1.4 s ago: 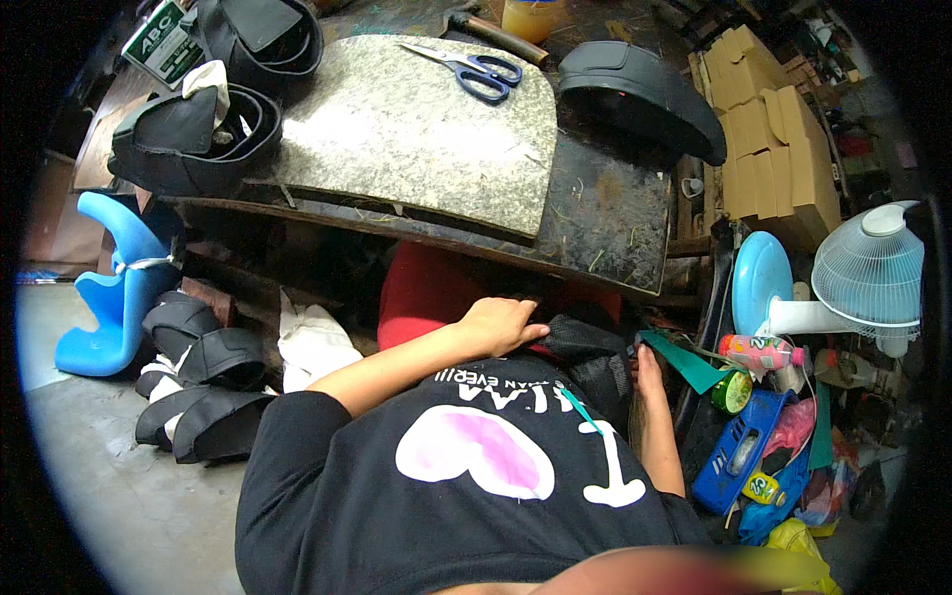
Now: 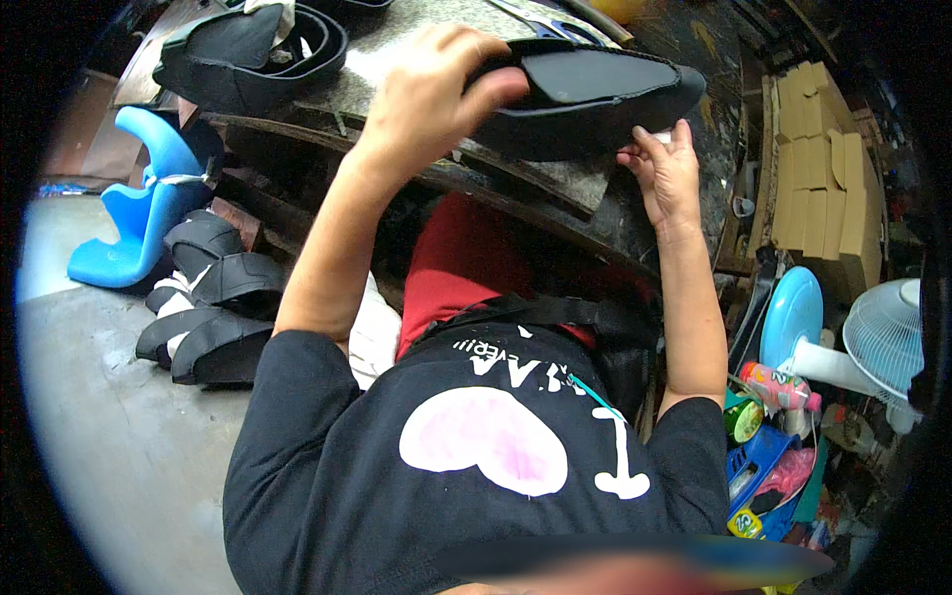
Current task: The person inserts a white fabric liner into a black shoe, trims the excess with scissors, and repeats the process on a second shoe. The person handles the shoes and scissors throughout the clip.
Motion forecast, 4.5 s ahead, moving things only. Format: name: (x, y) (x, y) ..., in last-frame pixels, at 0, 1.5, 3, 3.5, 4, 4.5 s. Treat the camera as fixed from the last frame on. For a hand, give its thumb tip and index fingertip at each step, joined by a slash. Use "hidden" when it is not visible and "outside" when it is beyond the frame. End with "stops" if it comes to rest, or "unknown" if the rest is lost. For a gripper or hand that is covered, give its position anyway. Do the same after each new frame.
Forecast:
black shoe upper with red and white lining: (583, 98) (526, 111) (541, 114) (534, 118) (546, 116) (544, 113)
left hand: (520, 94)/(502, 62) (484, 164)/(533, 97) (582, 90)/(581, 78) (568, 84)/(568, 74) (587, 82)/(581, 65) (586, 73)/(579, 64)
right hand: (636, 125)/(662, 108) (583, 140)/(565, 111) (596, 109)/(606, 100) (600, 111)/(591, 96) (599, 106)/(610, 93) (603, 90)/(611, 86)

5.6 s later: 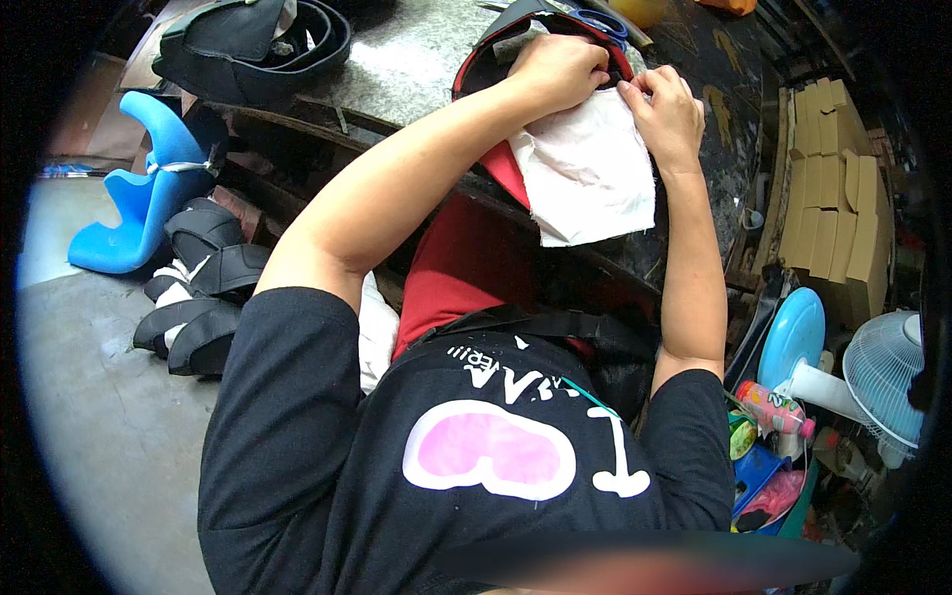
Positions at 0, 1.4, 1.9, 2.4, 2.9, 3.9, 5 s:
black shoe upper with red and white lining: (556, 122) (563, 121) (565, 122) (563, 127) (566, 129) (576, 124) (591, 125)
left hand: (608, 78)/(599, 65) (596, 98)/(586, 82) (598, 109)/(595, 107) (598, 106)/(601, 99) (603, 119)/(600, 110) (573, 124)/(602, 112) (618, 106)/(611, 88)
right hand: (620, 87)/(636, 91) (608, 96)/(634, 90) (628, 83)/(630, 82) (615, 98)/(628, 89) (614, 98)/(631, 93) (612, 100)/(638, 80) (651, 104)/(642, 99)

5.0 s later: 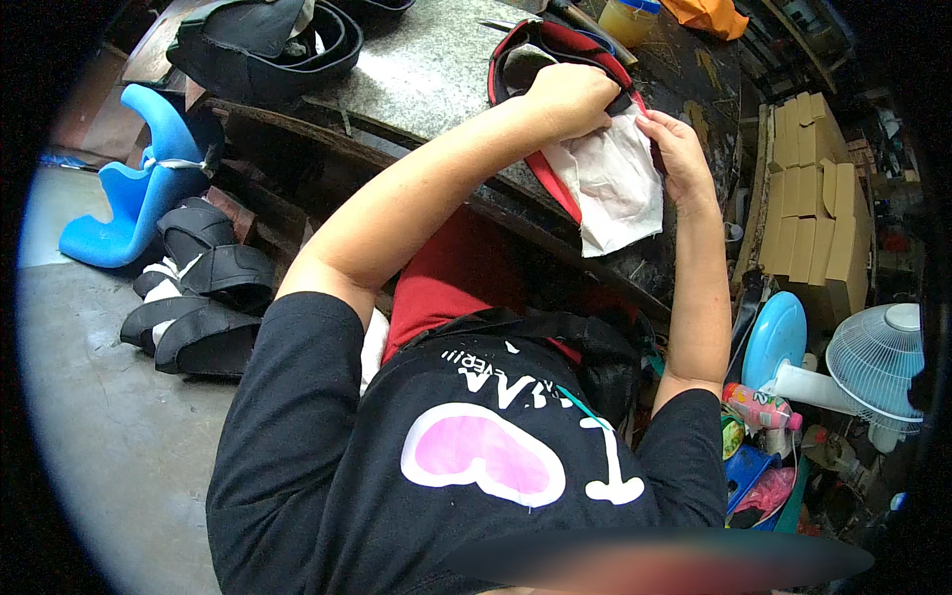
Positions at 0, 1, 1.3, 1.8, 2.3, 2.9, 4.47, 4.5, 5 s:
yellow glue jar with blue rim: (629, 19) (628, 16) (654, 34) (694, 168) (694, 176) (693, 169) (700, 157) stops
left hand: (605, 120)/(599, 103) (606, 113)/(598, 97) (605, 113)/(598, 94) (676, 147)/(682, 112) (702, 177)/(707, 133) (712, 161)/(703, 110) (561, 87)/(618, 74) (560, 89)/(617, 74) (581, 86)/(610, 85)
right hand: (635, 118)/(627, 114) (610, 13)/(672, 0) (641, 32)/(680, 21) (681, 189)/(731, 158) (717, 183)/(731, 156) (715, 197)/(707, 164) (620, 136)/(656, 82) (624, 134)/(659, 81) (627, 149)/(661, 88)

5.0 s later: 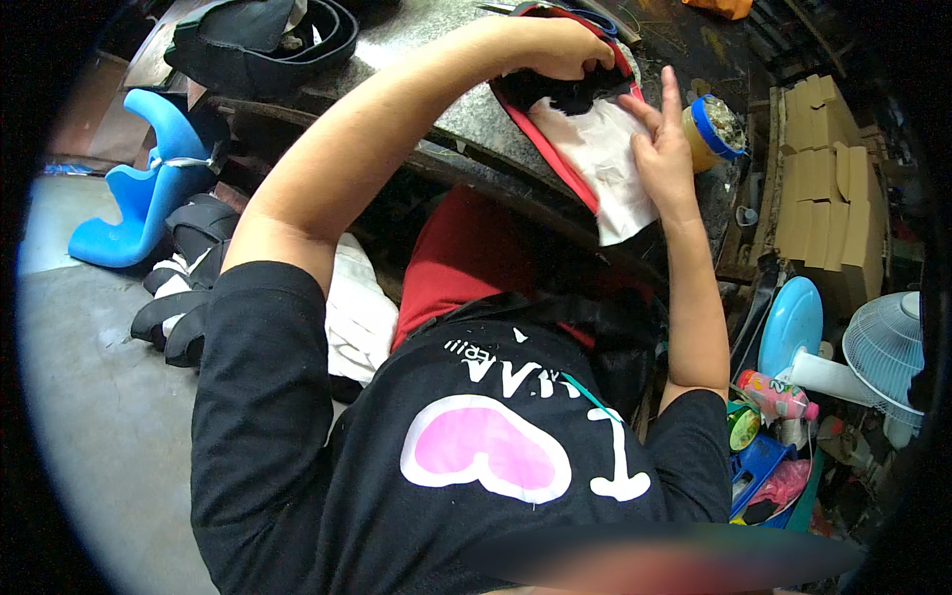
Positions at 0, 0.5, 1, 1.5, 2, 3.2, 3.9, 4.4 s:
left hand: (585, 67)/(615, 65) (601, 82)/(607, 73) (603, 77)/(609, 73) (672, 96)/(681, 78) (723, 136)/(717, 88) (583, 66)/(597, 52) (605, 74)/(615, 63) (600, 64)/(613, 61)
right hand: (635, 128)/(666, 65) (627, 132)/(631, 94) (608, 127)/(613, 105) (760, 171)/(772, 144) (752, 174)/(745, 143) (647, 120)/(643, 76) (629, 115)/(622, 90) (599, 107)/(615, 92)

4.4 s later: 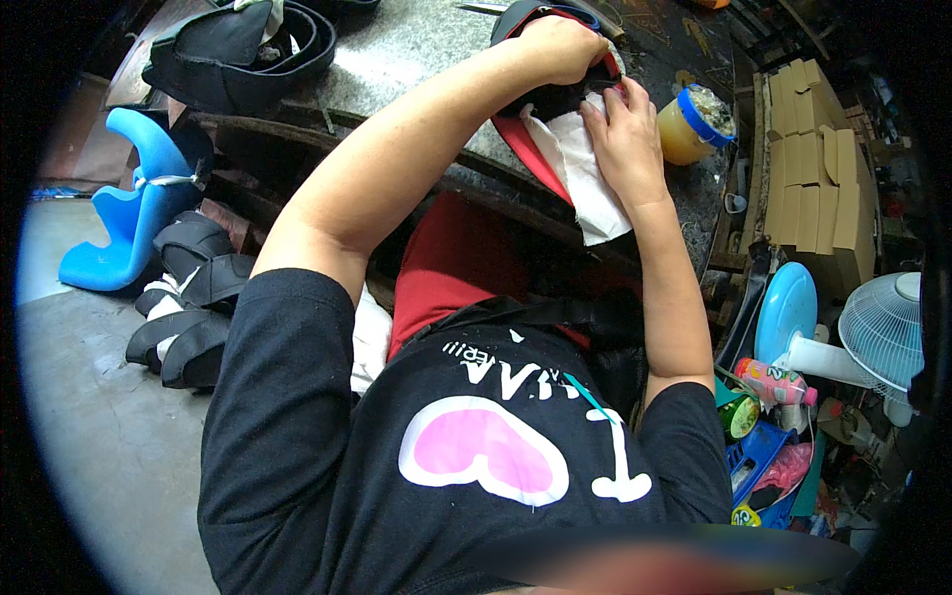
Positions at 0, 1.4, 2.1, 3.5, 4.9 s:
black shoe upper with red and white lining: (565, 110) (559, 104) (554, 85) (550, 83) (533, 88)
left hand: (583, 60)/(597, 56) (538, 64)/(557, 50) (522, 138)/(536, 125) (516, 91)/(512, 82) (504, 115)/(500, 100)
right hand: (584, 104)/(600, 88) (617, 96)/(634, 50) (603, 116)/(583, 86) (569, 92)/(557, 96) (524, 155)/(525, 145)

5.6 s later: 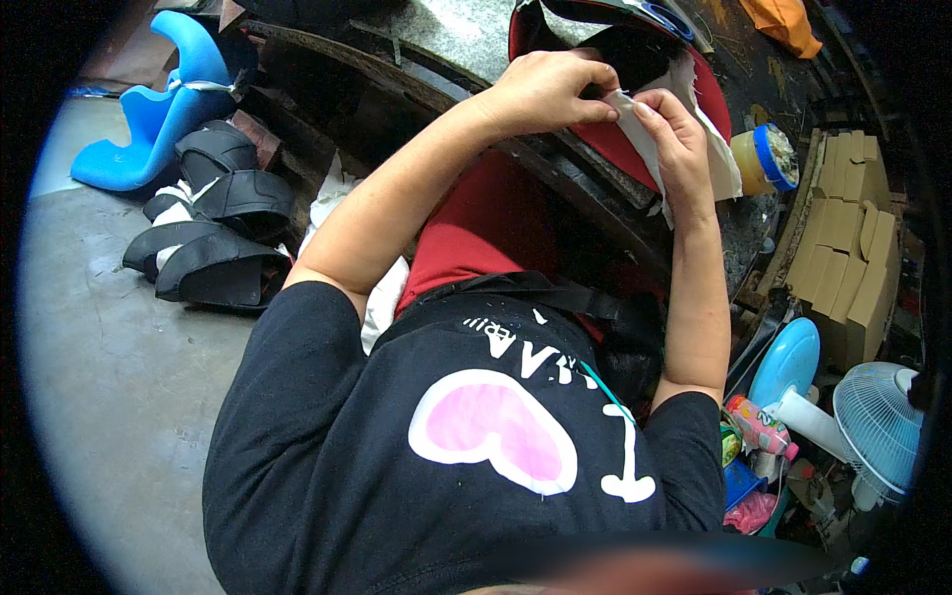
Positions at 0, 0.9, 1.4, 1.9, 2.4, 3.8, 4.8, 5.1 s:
left hand: (608, 116)/(609, 86) (566, 106)/(562, 95) (573, 111)/(567, 100) (578, 117)/(575, 100) (573, 98)/(568, 87) (572, 111)/(563, 95) (574, 90)/(553, 89) (606, 94)/(601, 68)
right hand: (637, 106)/(626, 109) (592, 137)/(602, 116) (602, 144)/(594, 131) (603, 143)/(599, 134) (602, 143)/(601, 134) (594, 147)/(596, 134) (587, 130)/(607, 109) (628, 107)/(618, 101)

